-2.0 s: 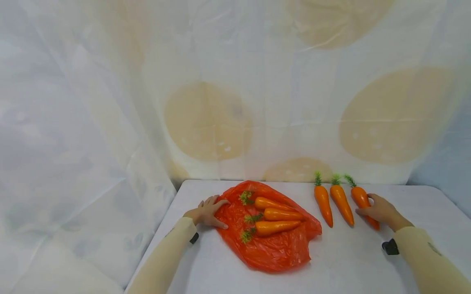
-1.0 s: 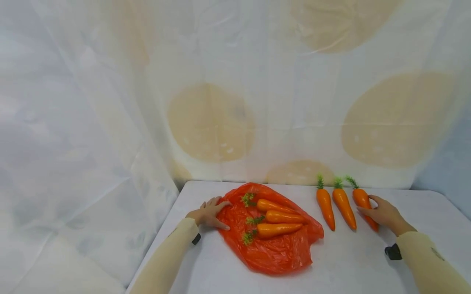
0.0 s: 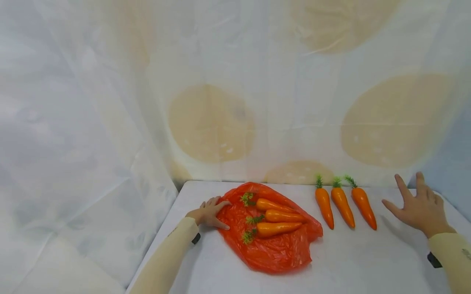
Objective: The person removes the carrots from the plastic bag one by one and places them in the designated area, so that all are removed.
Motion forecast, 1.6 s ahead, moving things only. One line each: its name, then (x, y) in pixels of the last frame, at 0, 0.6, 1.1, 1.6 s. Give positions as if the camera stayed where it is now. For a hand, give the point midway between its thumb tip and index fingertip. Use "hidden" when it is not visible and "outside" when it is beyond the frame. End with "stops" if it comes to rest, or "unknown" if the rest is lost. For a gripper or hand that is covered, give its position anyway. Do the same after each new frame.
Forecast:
right hand: (391, 189) (378, 185) (350, 183) (323, 191)

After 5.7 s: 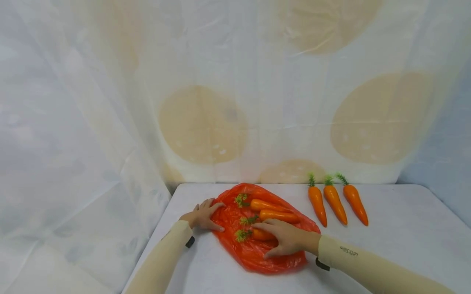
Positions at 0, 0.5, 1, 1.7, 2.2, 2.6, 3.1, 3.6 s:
orange carrot with green top: (268, 235) (268, 238) (267, 237) (265, 237) (265, 233) (264, 228) (268, 212) (277, 199)
right hand: (258, 241) (259, 240) (258, 238) (258, 237) (257, 232) (256, 226) (261, 210) (271, 196)

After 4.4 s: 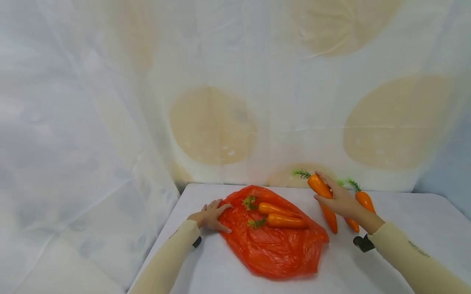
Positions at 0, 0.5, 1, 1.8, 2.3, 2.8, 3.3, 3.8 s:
orange carrot with green top: (322, 189) (343, 184) (361, 188) (380, 198) (389, 202) (392, 206) stops
right hand: (315, 183) (337, 180) (356, 184) (378, 194) (387, 198) (389, 202) stops

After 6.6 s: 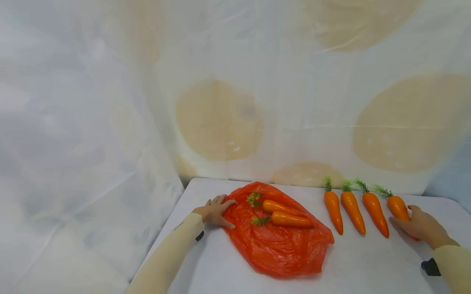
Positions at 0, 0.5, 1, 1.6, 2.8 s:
right hand: (401, 216) (412, 201) (423, 203) (381, 194) (333, 194)

